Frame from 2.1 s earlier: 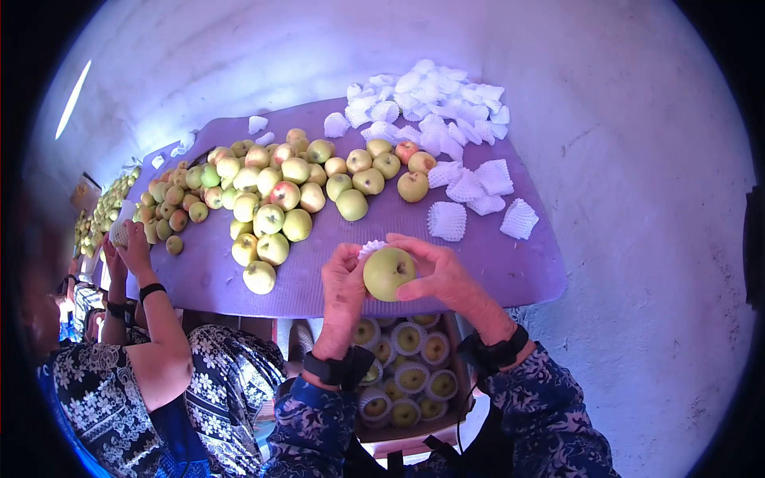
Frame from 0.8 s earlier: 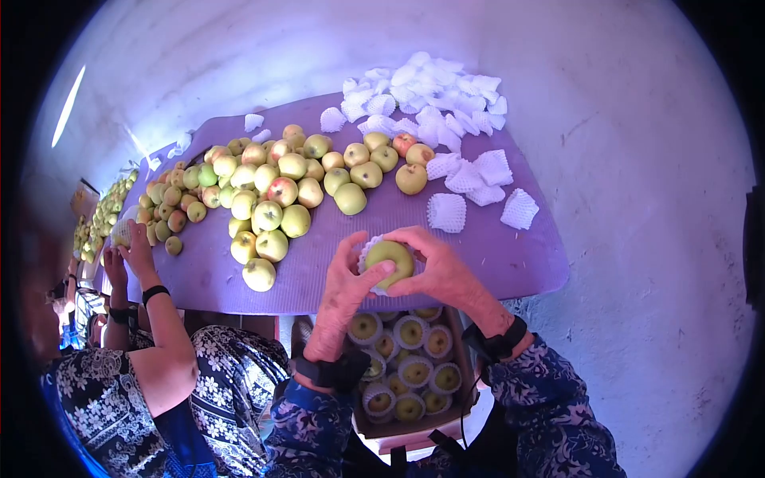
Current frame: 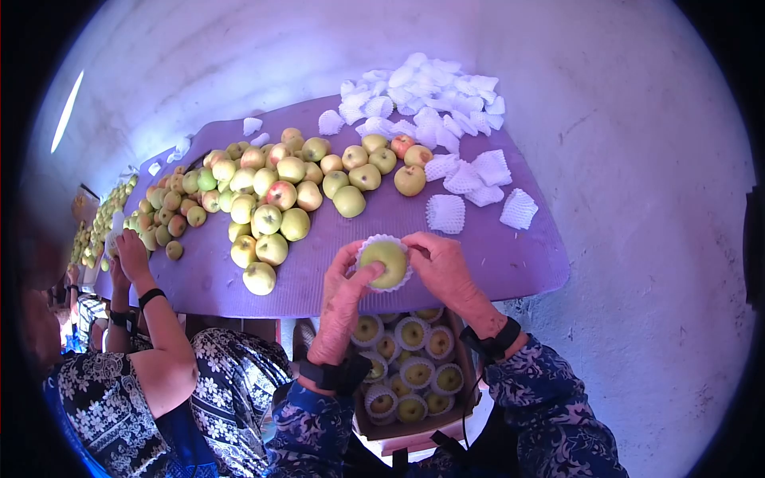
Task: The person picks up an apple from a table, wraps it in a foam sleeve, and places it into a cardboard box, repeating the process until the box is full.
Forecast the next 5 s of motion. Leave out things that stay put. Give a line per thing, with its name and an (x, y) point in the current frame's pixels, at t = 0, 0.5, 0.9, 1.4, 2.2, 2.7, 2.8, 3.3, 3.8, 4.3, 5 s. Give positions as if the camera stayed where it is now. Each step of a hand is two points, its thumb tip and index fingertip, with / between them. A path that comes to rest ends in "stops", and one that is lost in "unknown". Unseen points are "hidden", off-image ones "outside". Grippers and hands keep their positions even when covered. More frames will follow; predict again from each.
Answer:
green apple: (382, 264) (387, 264) (384, 261) (381, 262) (382, 265) (387, 260) (387, 261) (371, 271) (365, 265) (366, 266) (367, 276)
white foam net sleeve: (384, 263) (388, 261) (385, 258) (383, 261) (382, 262) (387, 258) (387, 259) (370, 270) (364, 264) (366, 265) (367, 276)
left hand: (377, 265)/(370, 245) (385, 267)/(372, 244) (383, 266)/(367, 244) (376, 261)/(365, 252) (349, 256)/(348, 257) (357, 260)/(358, 262) (361, 261)/(355, 259) (372, 271)/(365, 252) (363, 264)/(353, 243) (364, 264)/(357, 246) (365, 275)/(361, 255)
right hand: (411, 248)/(405, 239) (416, 253)/(407, 236) (410, 259)/(402, 238) (393, 277)/(392, 243) (385, 277)/(390, 235) (386, 271)/(396, 230) (387, 272)/(394, 231) (382, 274)/(384, 230) (392, 258)/(384, 241) (388, 269)/(392, 233) (368, 289)/(373, 246)

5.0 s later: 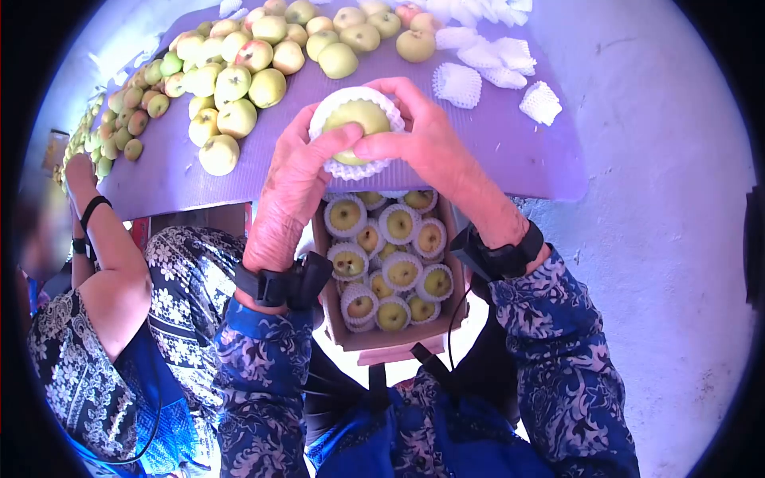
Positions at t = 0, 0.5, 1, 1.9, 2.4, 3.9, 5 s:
green apple: (356, 131) (354, 180) (384, 226) (381, 279) (397, 296) (371, 274) (360, 279)
white foam net sleeve: (356, 131) (355, 181) (384, 226) (381, 279) (397, 296) (371, 274) (360, 279)
left hand: (356, 125)/(350, 106) (353, 176)/(345, 154) (359, 291)/(349, 269) (373, 303)/(382, 284) (355, 312)/(371, 284) (374, 322)/(377, 313) (391, 333)/(366, 296)
right hand: (357, 148)/(367, 95) (361, 198)/(353, 145) (393, 234)/(371, 196) (392, 288)/(370, 255) (404, 302)/(383, 279) (371, 276)/(371, 258) (358, 280)/(363, 268)

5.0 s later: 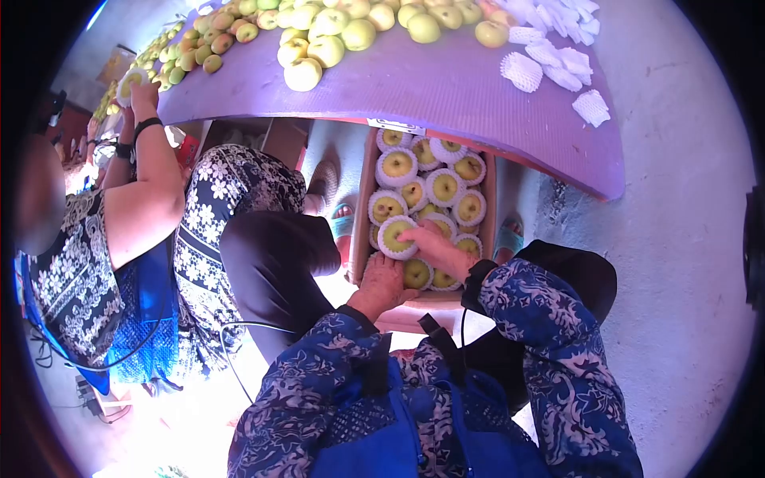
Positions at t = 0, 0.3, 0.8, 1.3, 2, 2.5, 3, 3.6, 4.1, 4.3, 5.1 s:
green apple: (399, 237) (392, 229) (395, 236) (389, 239) (393, 242) (390, 240) stops
white foam net sleeve: (399, 237) (392, 229) (395, 236) (389, 239) (393, 242) (390, 240) stops
left hand: (415, 295)/(400, 255) (409, 288)/(395, 255) (398, 287)/(394, 266) (389, 279)/(394, 269) (393, 287)/(396, 269) (389, 286)/(393, 266) (391, 291)/(390, 266) (396, 285)/(392, 264) (382, 208)/(378, 195) (385, 211)/(385, 193) (384, 197)/(384, 192)
right hand: (399, 236)/(402, 227) (393, 230)/(401, 219) (394, 236)/(403, 219) (387, 236)/(403, 219) (395, 243)/(406, 224) (391, 249)/(398, 224) stops

